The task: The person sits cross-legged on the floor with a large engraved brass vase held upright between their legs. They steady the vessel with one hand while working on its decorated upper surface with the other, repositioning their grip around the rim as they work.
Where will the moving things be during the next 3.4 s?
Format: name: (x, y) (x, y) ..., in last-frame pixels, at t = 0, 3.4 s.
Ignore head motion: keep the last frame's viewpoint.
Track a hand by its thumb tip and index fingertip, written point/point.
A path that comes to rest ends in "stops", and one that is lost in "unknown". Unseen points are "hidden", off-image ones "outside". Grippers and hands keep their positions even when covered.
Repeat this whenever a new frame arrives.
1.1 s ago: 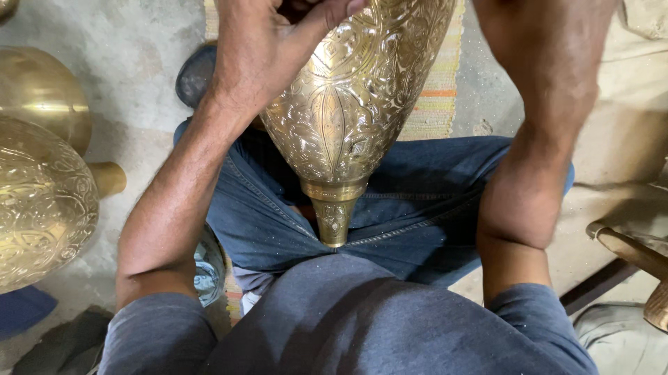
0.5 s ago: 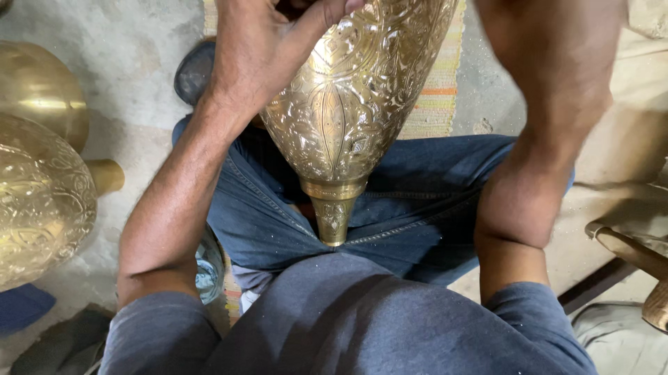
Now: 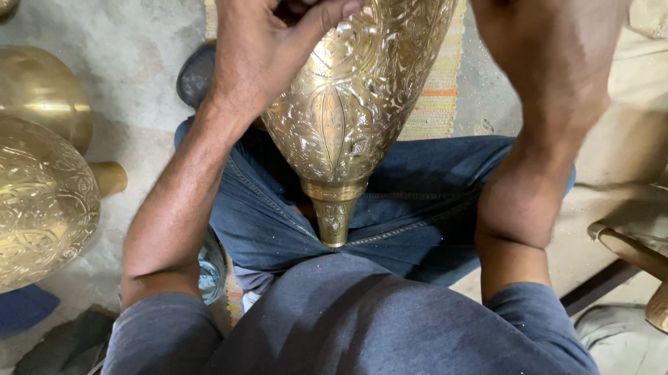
right hand: outside/(527, 3) outside

